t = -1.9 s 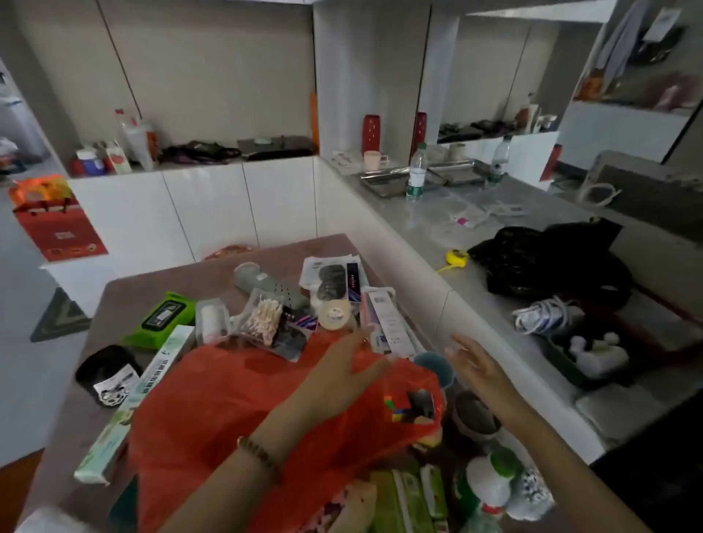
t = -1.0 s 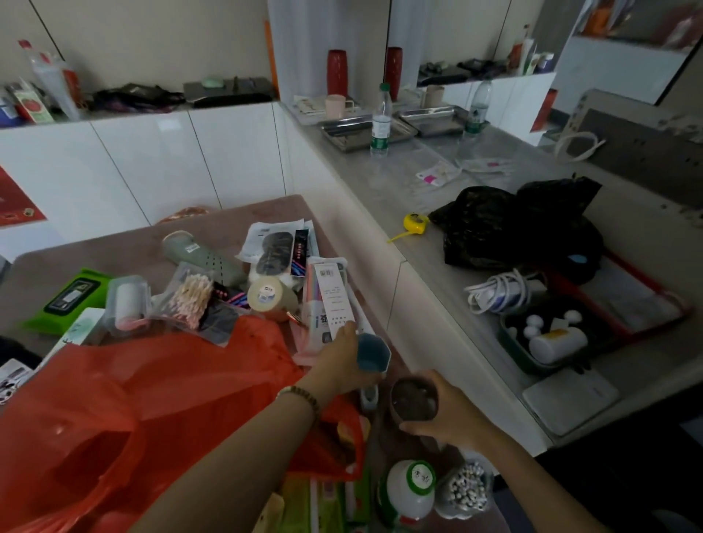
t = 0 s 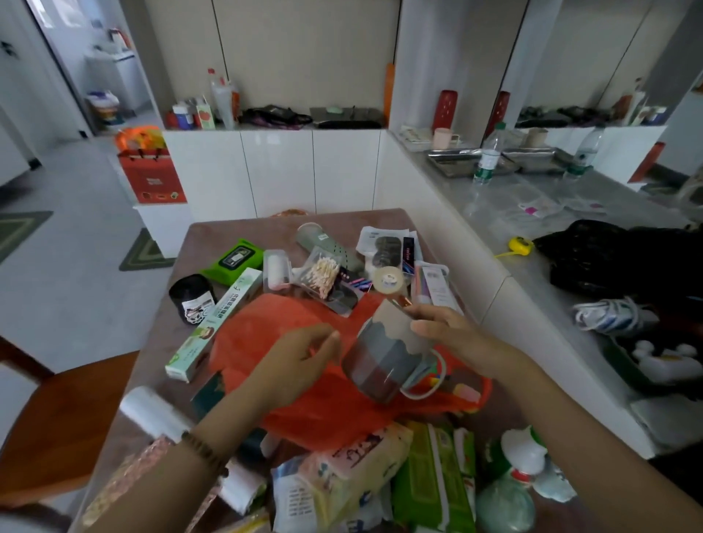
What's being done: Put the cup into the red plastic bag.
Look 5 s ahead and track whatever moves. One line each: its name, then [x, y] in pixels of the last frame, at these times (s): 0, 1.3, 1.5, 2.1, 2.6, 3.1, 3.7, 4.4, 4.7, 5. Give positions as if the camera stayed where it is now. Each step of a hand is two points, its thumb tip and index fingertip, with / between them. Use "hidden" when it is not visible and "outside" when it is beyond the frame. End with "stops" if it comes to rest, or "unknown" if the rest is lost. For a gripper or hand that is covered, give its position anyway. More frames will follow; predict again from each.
red plastic bag: [324, 379] [326, 371] [306, 367] [340, 361] [332, 358] [332, 350] [330, 354] stops
blue cup: hidden [333, 338] [328, 342] [363, 347] stops
translucent grey mug: [387, 354] [308, 307] [308, 303] [332, 337] [330, 324] [330, 324] [330, 324] hidden hidden hidden
cream mug with gold handle: [389, 284] [389, 284] [389, 284] [389, 284] [389, 284] [389, 284] [331, 256] [309, 367] stops
left hand: [341, 330]/[340, 356] [228, 380]/[214, 345] [160, 275]/[188, 304] [225, 293]/[237, 323] [287, 263]/[296, 290] [297, 266]/[305, 291] [261, 271]/[273, 300] [282, 301]/[291, 330] [310, 302]/[329, 316] [315, 305]/[335, 317]
right hand: [409, 326]/[389, 319] [316, 287]/[302, 296] [317, 275]/[300, 276] [325, 308]/[325, 317] [395, 261]/[401, 258] [386, 281]/[397, 281] [357, 247]/[348, 233] [361, 298]/[351, 296] [440, 327]/[444, 326] [421, 358]/[429, 354]

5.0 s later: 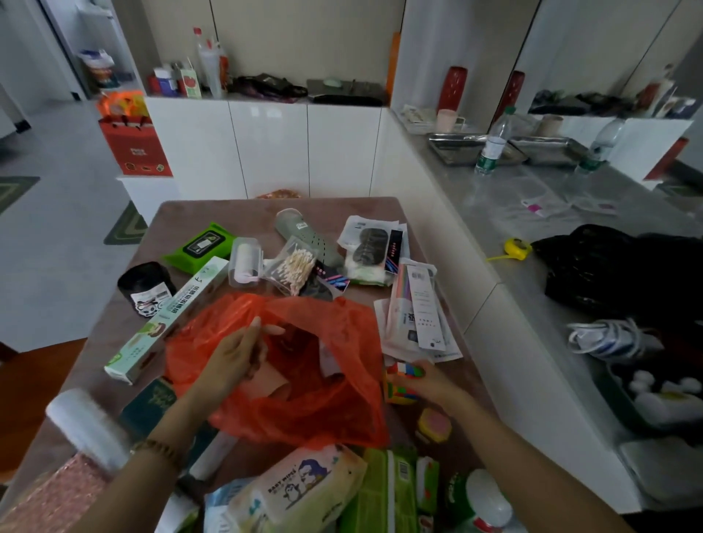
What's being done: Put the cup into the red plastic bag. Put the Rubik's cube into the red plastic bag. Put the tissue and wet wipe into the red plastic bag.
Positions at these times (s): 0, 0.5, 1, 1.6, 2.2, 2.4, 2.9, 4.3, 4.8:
Rubik's cube: [403, 382] [382, 301] [307, 375] stops
small clear jar with yellow and pink lid: [433, 426] [433, 426] [431, 425] [429, 423] [327, 335] [299, 349] [258, 354] hidden hidden
pale yellow wipes pack: [299, 490] [299, 490] [299, 490] [299, 490] [299, 490] [299, 490] [299, 490] [281, 380] [282, 349]
left hand: [260, 316]/[285, 330] [230, 318]/[259, 332] [203, 334]/[236, 348] [253, 340]/[281, 354] [225, 329]/[252, 338] [193, 332]/[220, 353] [193, 351]/[199, 355] [179, 326]/[179, 353] [161, 364]/[177, 379]
right hand: [388, 376]/[399, 370] [384, 304]/[381, 285] [313, 357]/[323, 347] [419, 443]/[424, 405] [329, 334]/[339, 323] [299, 351]/[309, 341] [266, 362]/[273, 353] [271, 376]/[268, 372] [223, 524]/[224, 500]

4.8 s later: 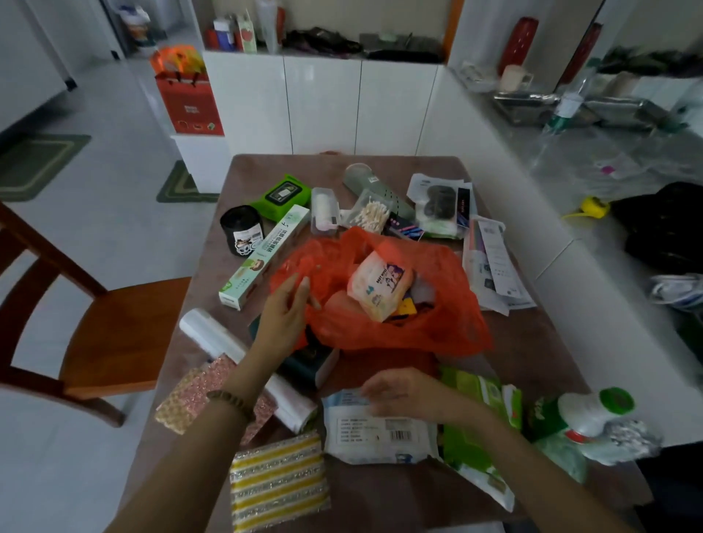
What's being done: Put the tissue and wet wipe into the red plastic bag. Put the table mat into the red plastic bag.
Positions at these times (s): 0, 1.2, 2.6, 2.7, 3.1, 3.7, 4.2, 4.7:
red plastic bag: [384, 297] [362, 289] [396, 298] [396, 298] [396, 298] [396, 298] [367, 286] [370, 285]
white and blue wipes pack: [379, 431] [361, 284] [306, 285] stops
yellow striped mat: [279, 480] [279, 480] [234, 386] [215, 393] [188, 414] [317, 262] [361, 278] [304, 248]
pink and beige woven mats: [209, 398] [209, 398] [170, 426] [148, 427] [189, 365] [267, 249] [332, 298] [285, 240]
left hand: [306, 278]/[320, 291] [263, 213]/[276, 198] [169, 395]/[194, 389] [189, 397]/[200, 392] [186, 396]/[198, 405] [213, 237]/[255, 241] [253, 207]/[271, 199] [242, 225]/[244, 209]
right hand: [364, 409]/[358, 393] [364, 265]/[355, 273] [221, 407]/[254, 382] [215, 405]/[243, 385] [169, 424]/[232, 390] [325, 280]/[343, 252] [372, 282]/[362, 283] [332, 258]/[353, 249]

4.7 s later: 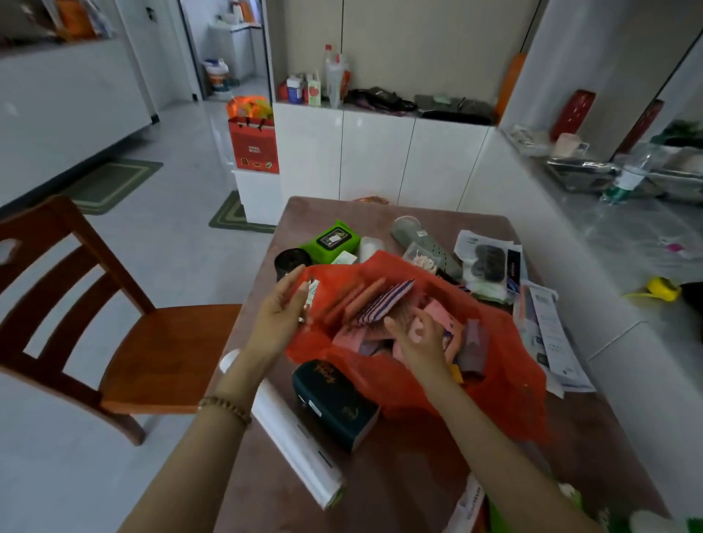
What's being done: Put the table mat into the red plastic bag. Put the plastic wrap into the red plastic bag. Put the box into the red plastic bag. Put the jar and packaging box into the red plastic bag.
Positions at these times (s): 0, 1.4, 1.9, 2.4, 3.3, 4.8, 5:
red plastic bag: [417, 346] [441, 347] [412, 334] [427, 336] [456, 341] [413, 377] [413, 377]
roll of plastic wrap: [286, 429] hidden [416, 333] [380, 312] stops
dark green tissue box: [335, 403] [335, 403] [335, 403] [335, 403] [373, 353] hidden hidden
left hand: [308, 280]/[310, 263] [327, 276]/[300, 257] [321, 263]/[336, 262] [316, 295]/[326, 306] [281, 292]/[291, 309] [310, 275]/[281, 246] [311, 272]/[296, 253]

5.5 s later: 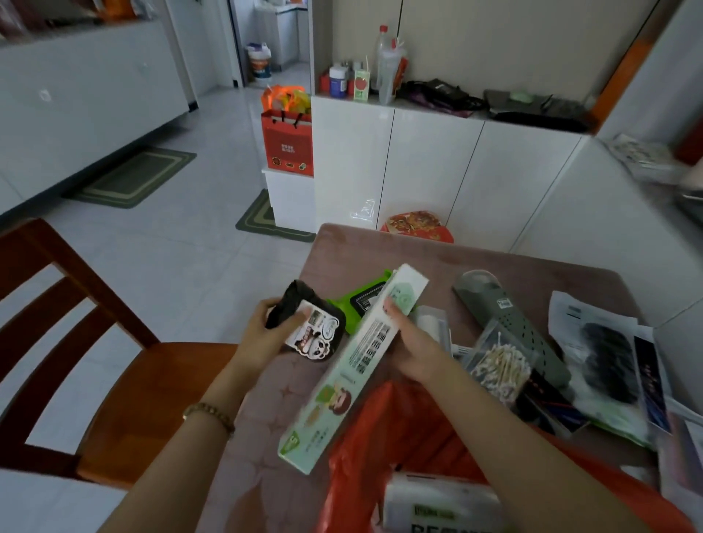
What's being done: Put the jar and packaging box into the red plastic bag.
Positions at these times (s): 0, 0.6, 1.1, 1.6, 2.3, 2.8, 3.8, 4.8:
red plastic bag: [472, 467] [472, 467] outside outside outside outside outside outside
black roll with panda label: [308, 322] outside hidden hidden hidden hidden hidden hidden
long light green box: [354, 367] outside outside outside outside outside stops
left hand: [307, 314]/[294, 304] [418, 393]/[426, 418] outside outside outside/[353, 497] outside outside/[333, 523] unknown
right hand: [380, 303]/[370, 316] [526, 424]/[456, 412] outside outside outside outside outside unknown

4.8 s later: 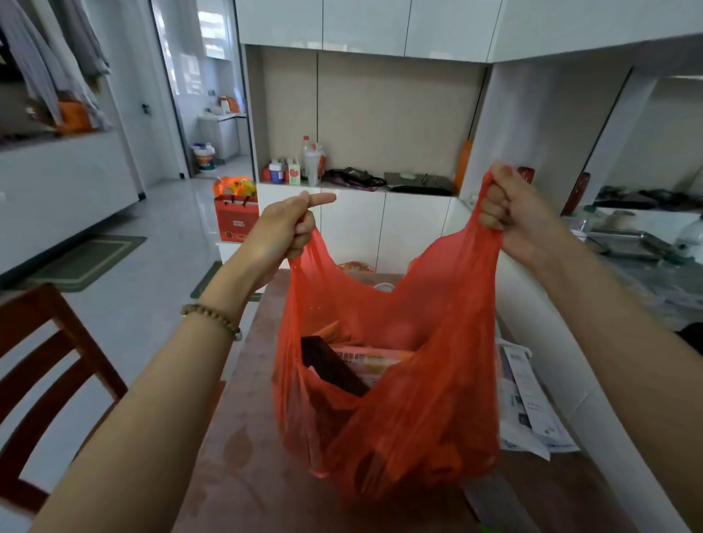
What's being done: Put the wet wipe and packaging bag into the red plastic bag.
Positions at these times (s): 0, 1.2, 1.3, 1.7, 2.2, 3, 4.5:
red plastic bag: [390, 368] [372, 422] stops
left hand: [308, 192]/[336, 198] [318, 349]/[264, 331] [336, 356]/[273, 315] [392, 415]/[357, 373] outside outside outside
right hand: [489, 166]/[503, 186] [435, 375]/[454, 353] [451, 389]/[468, 358] [510, 471]/[516, 441] outside outside outside

